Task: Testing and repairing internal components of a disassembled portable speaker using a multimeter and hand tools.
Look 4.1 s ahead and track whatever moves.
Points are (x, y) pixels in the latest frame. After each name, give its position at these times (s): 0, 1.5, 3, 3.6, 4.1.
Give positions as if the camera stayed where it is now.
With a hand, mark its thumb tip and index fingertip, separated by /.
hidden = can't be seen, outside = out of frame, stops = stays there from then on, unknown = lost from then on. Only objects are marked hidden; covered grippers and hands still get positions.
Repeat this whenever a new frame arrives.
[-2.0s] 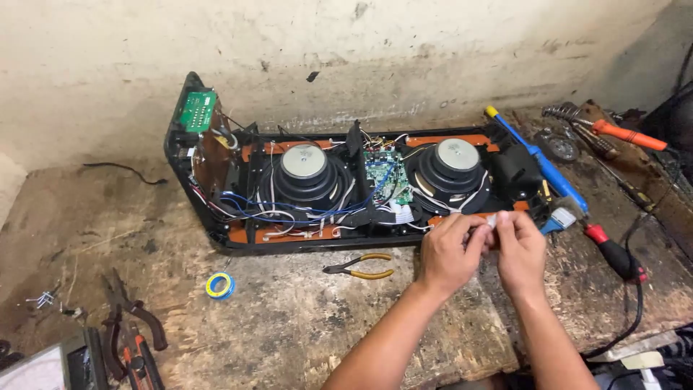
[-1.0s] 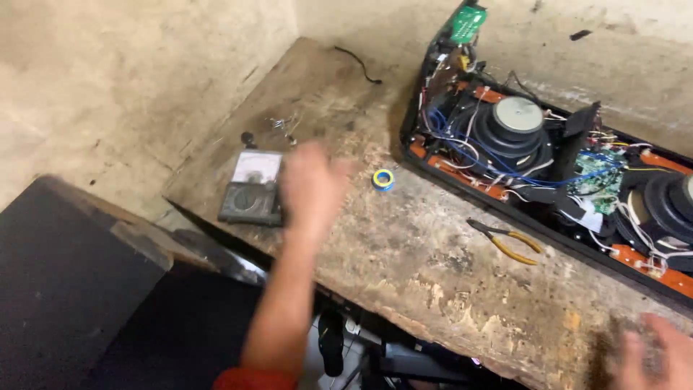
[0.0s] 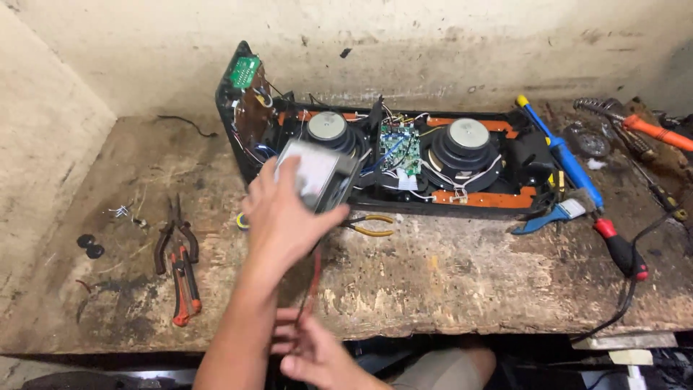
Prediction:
gray analog multimeter: (309, 186) (318, 121) stops
red test probe with lead: hidden (404, 221) (401, 152) (396, 146) (396, 145)
black test probe with lead: hidden (442, 209) (444, 152) (434, 157) (434, 155)
left hand: (347, 209)/(295, 158) (402, 231)/(402, 211) (409, 155)/(411, 151) (403, 152)/(401, 148) (402, 150)/(401, 147)
right hand: (293, 349)/(280, 328) (433, 190)/(416, 173) (429, 147)/(430, 144) (420, 151)/(421, 153) (418, 150)/(420, 152)

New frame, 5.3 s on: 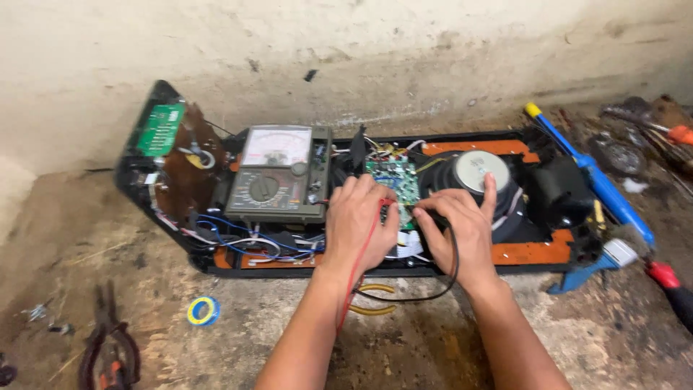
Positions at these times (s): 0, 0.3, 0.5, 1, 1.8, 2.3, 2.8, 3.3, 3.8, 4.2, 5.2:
black test probe with lead: (434, 217) (436, 217) (436, 216) (439, 219) (437, 216) (430, 218) (431, 219) (448, 204) (451, 207) (445, 202) (458, 201)
right hand: (416, 210)/(420, 212) (415, 210)/(422, 211) (415, 208)/(424, 212) (420, 205)/(425, 214) (419, 208)/(422, 209) (411, 211)/(415, 207) (410, 210)/(415, 208) (436, 198)/(439, 190) (432, 196)/(435, 202) (427, 193)/(431, 202) (438, 193)/(441, 208)

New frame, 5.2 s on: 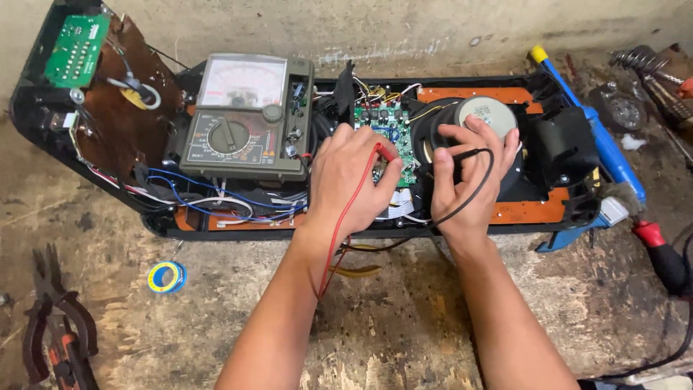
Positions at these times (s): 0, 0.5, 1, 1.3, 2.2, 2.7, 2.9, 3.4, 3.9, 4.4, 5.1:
black test probe with lead: (462, 155) (450, 158) (438, 163) (445, 160) (436, 162) (440, 160) (442, 160) stops
right hand: (440, 145)/(442, 162) (430, 145)/(435, 162) (419, 152)/(426, 165) (423, 150)/(429, 164) (416, 151)/(424, 166) stops

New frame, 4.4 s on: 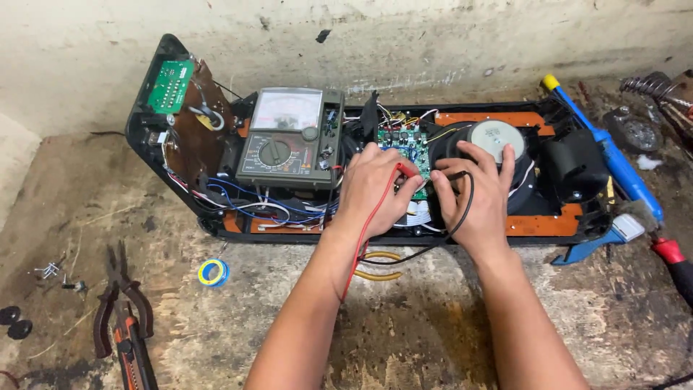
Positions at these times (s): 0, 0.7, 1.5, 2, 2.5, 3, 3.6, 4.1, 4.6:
red test probe with lead: (405, 170) (406, 171) (404, 164) (400, 161) (380, 142) (312, 166) (278, 182) (282, 183) (288, 184)
black test probe with lead: (453, 175) (450, 176) (482, 172) (469, 173) (467, 164) (430, 282) stops
left hand: (419, 180)/(415, 178) (419, 183)/(417, 178) (414, 168)/(420, 158) (409, 161)/(416, 150) (396, 141)/(405, 126) (314, 168)/(328, 157) (277, 187)/(295, 181) (285, 187)/(299, 183) (290, 189)/(303, 183)
right hand: (431, 170)/(440, 181) (435, 170)/(440, 180) (467, 162)/(472, 161) (463, 162)/(464, 164) (465, 163)/(465, 151) (450, 186)/(437, 173) (416, 145)/(407, 139) stops

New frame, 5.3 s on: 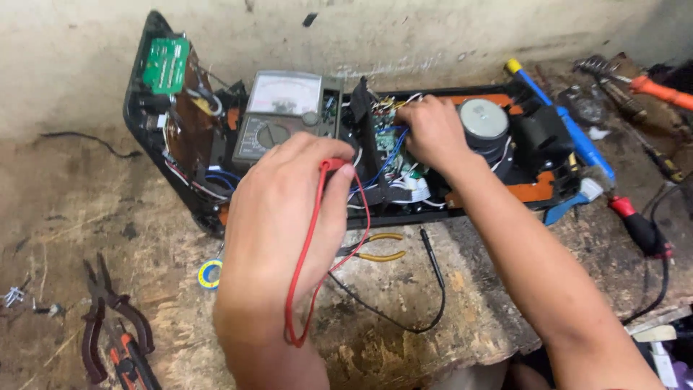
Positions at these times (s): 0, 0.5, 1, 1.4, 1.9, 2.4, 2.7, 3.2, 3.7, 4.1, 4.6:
red test probe with lead: (334, 165) (341, 168) (452, 257) (430, 266) (450, 268) stops
left hand: (346, 170)/(353, 164) (376, 169)/(376, 162) (467, 255)/(468, 242) (444, 262)/(453, 246) (446, 239)/(456, 223) (423, 225)/(416, 187) (424, 224)/(417, 186) (428, 226)/(417, 186) stops
right hand: (418, 131)/(404, 125) (465, 136)/(460, 126) (481, 138)/(478, 128) (486, 139)/(479, 131) (478, 138)/(472, 131) (471, 139)/(467, 132) (440, 164)/(430, 158) (427, 170)/(412, 151) (425, 162)/(419, 159) (424, 164)/(420, 163) (426, 167)/(418, 165)

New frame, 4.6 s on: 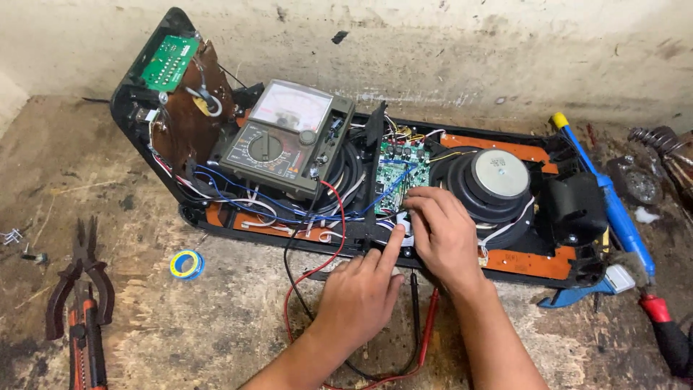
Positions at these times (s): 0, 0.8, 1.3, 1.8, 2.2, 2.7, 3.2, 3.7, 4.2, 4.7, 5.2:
right hand: (415, 208)/(408, 204) (440, 204)/(423, 205) (438, 221)/(412, 218) (436, 217)/(413, 215) (436, 204)/(421, 204) (482, 187)/(503, 172) (476, 181)/(489, 160) (488, 179)/(510, 154) (494, 185)/(549, 153) (471, 179)/(503, 147) (473, 180)/(502, 151)

